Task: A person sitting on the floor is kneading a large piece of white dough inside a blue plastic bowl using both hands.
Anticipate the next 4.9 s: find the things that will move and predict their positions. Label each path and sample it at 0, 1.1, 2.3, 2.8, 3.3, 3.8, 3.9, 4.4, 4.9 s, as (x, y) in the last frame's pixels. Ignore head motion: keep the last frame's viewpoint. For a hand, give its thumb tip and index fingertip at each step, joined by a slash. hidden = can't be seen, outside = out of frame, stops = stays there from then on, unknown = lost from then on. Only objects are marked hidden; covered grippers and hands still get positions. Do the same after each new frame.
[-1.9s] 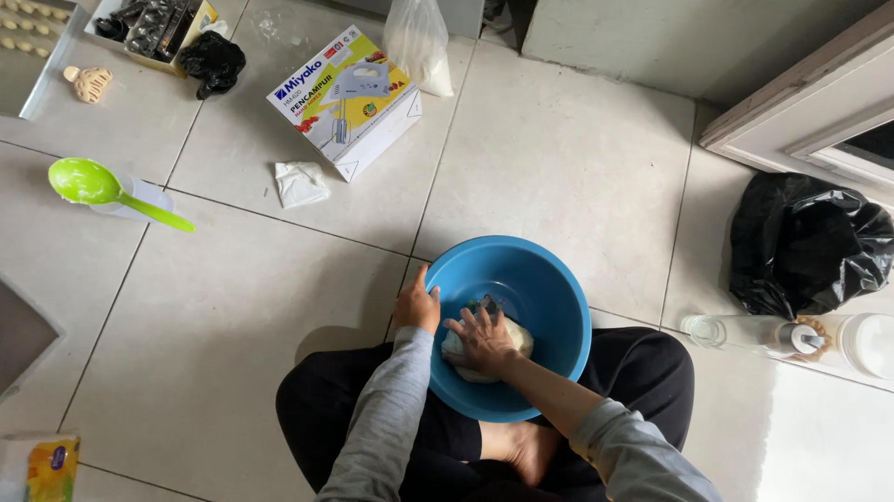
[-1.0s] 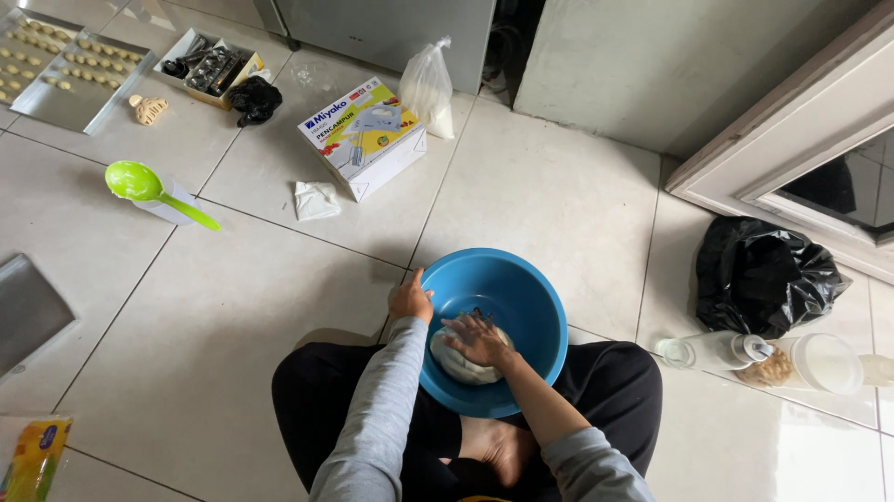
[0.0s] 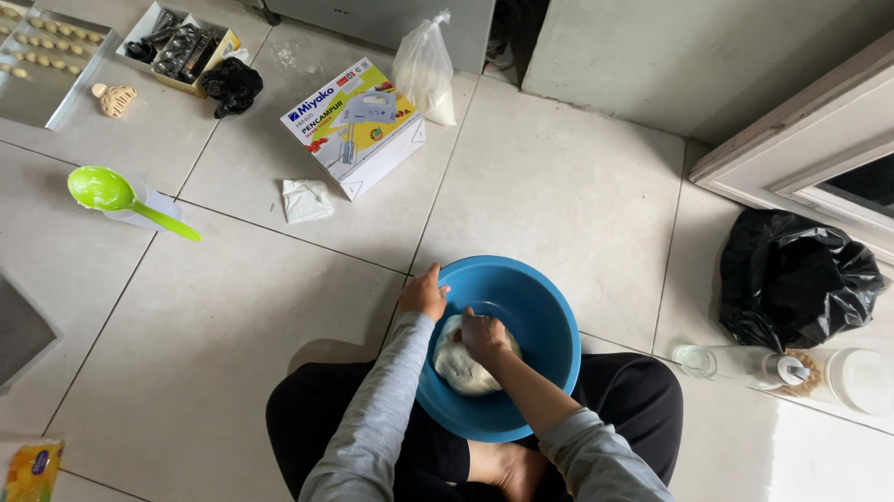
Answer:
white dough: (472, 357) (495, 353) (474, 373) (475, 368) (475, 342) (482, 359) (483, 359) (480, 347) (498, 370)
blue plastic bowl: (493, 347) (505, 342) (502, 340) (503, 337) (503, 337) (505, 336) (505, 336) (504, 332) (502, 328)
left hand: (447, 288)/(435, 269) (446, 297)/(429, 288) (441, 299)/(423, 285) (434, 300)/(425, 289) (452, 295)/(423, 284) (439, 299)/(422, 283) (439, 299)/(423, 284) (437, 297)/(420, 280) (431, 300)/(423, 278)
right hand: (468, 327)/(468, 320) (528, 332)/(534, 322) (453, 394)/(467, 378) (485, 393)/(468, 360) (472, 317)/(480, 295) (482, 377)/(481, 340) (501, 383)/(492, 366) (438, 318)/(459, 312) (488, 400)/(495, 399)

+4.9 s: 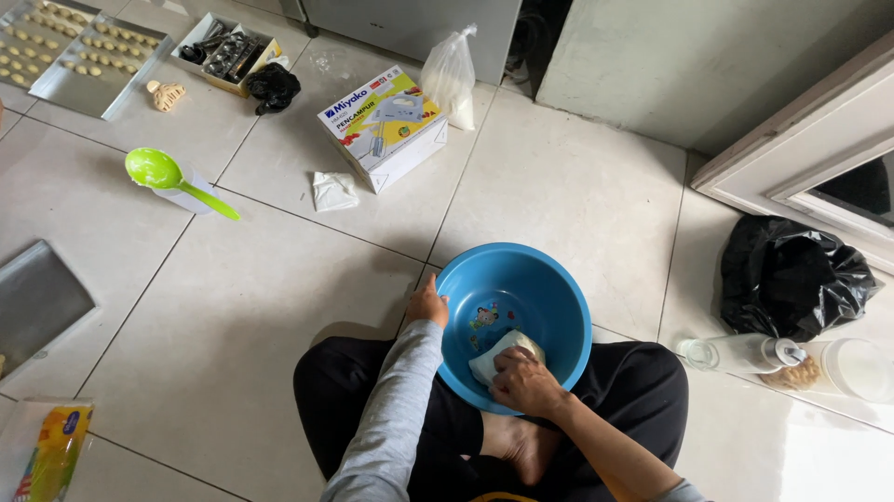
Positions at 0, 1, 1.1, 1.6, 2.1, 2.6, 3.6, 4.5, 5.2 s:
white dough: (506, 363) (497, 336) (496, 337) (501, 352) (507, 363) (505, 362) (513, 361) (493, 371) (496, 361)
left hand: (441, 298)/(433, 278) (445, 299)/(428, 282) (444, 298)/(428, 282) (447, 292)/(431, 277) (454, 283)/(433, 282) (444, 277)/(438, 288) (459, 290)/(445, 292) (445, 293)/(441, 271) (450, 289)/(435, 276)
right hand: (496, 390)/(503, 390) (491, 295)/(507, 277) (473, 300)/(484, 288) (481, 334)/(485, 321) (499, 382)/(503, 344) (476, 379)/(490, 350) (524, 328)/(540, 330) (479, 383)/(484, 385) (470, 348)/(473, 342)

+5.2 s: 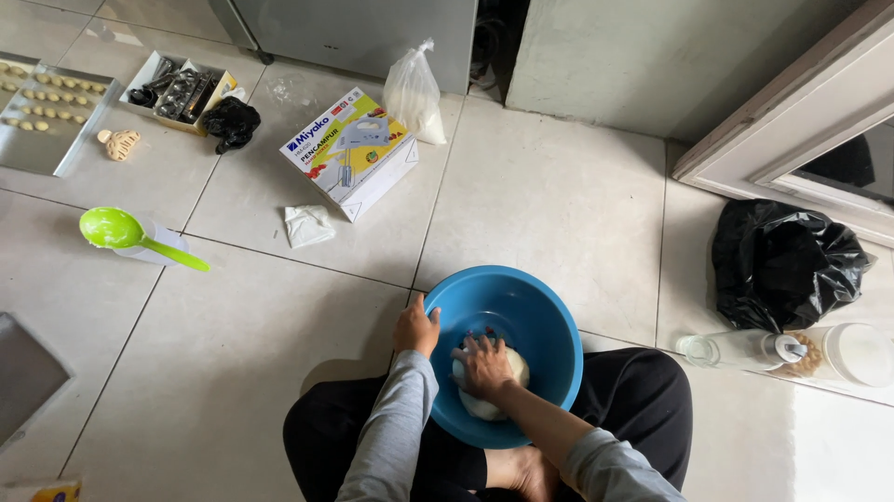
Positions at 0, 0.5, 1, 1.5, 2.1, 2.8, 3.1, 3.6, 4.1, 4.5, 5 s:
white dough: (490, 381) (491, 379) (510, 385) (487, 322) (495, 347) (494, 347) (493, 362) (498, 347) (492, 349) (479, 373) (487, 384)
left hand: (436, 311)/(419, 299) (430, 314)/(416, 295) (431, 312)/(416, 292) (427, 310)/(413, 290) (430, 314)/(417, 295) (434, 317)/(418, 301) (434, 317)/(419, 300) (442, 308)/(424, 305) (427, 297)/(427, 307) (427, 293)/(427, 305) (429, 300)/(424, 301)
right hand: (462, 370)/(465, 363) (460, 349)/(468, 345) (518, 358)/(526, 369) (514, 321)/(510, 330) (464, 356)/(467, 345) (442, 343)/(449, 322) (479, 326)/(477, 301) (534, 307)/(533, 310) (486, 309)/(486, 302) (447, 375)/(457, 365) (498, 407)/(493, 390)

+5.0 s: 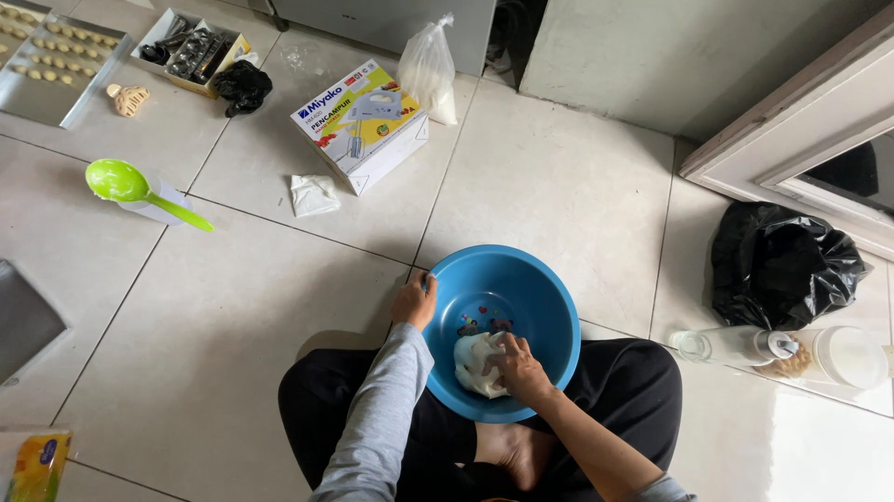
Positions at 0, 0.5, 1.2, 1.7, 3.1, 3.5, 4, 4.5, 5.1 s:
white dough: (483, 363) (476, 336) (487, 334) (489, 328) (499, 351) (484, 333) (483, 319) (479, 331) (489, 358)
left hand: (432, 277)/(425, 278) (431, 290)/(416, 276) (429, 294)/(412, 281) (432, 290)/(415, 282) (435, 293)/(419, 278) (436, 295)/(418, 280) (436, 293)/(418, 282) stops
right hand: (492, 386)/(488, 369) (476, 312)/(473, 304) (491, 363)/(469, 347) (520, 285)/(521, 290) (510, 373)/(510, 350) (479, 331)/(474, 300) (463, 291)/(472, 283) (450, 312)/(460, 303) (517, 391)/(491, 365)

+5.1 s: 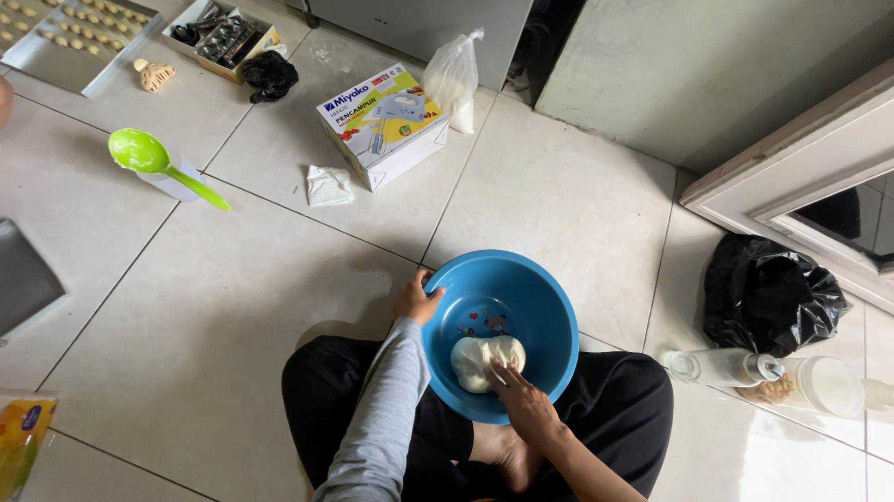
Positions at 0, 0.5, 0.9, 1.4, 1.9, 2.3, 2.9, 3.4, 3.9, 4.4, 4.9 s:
white dough: (486, 361) (479, 333) (478, 343) (485, 339) (468, 367) (475, 365) (483, 341) (482, 353) (479, 350) (485, 339) (490, 354)
right hand: (512, 395)/(488, 368) (467, 323)/(456, 311) (474, 354)/(448, 346) (509, 295)/(505, 305) (431, 346)/(450, 354) (455, 380)/(459, 344) (469, 303)/(481, 302) (484, 348)/(484, 348) (477, 339)/(478, 333) (517, 304)/(507, 298) (438, 344)/(457, 349)

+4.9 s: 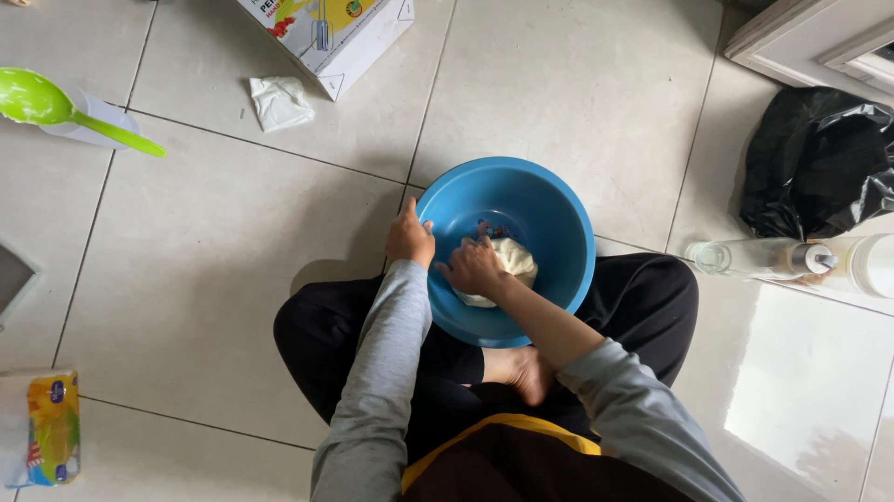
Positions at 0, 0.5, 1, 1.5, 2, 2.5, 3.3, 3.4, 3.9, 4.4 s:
white dough: (496, 271) (501, 273) (497, 261) (501, 257) (503, 254) (498, 261) (491, 276) (490, 269) (486, 246) (472, 278)
right hand: (439, 268)/(460, 269) (481, 292)/(493, 246) (462, 220)/(487, 220) (490, 220)/(489, 196) (533, 217)/(539, 215) (510, 212)/(505, 233) (456, 290)/(470, 259) (452, 279)/(468, 248) (454, 207)/(469, 207) (484, 280)/(475, 274)

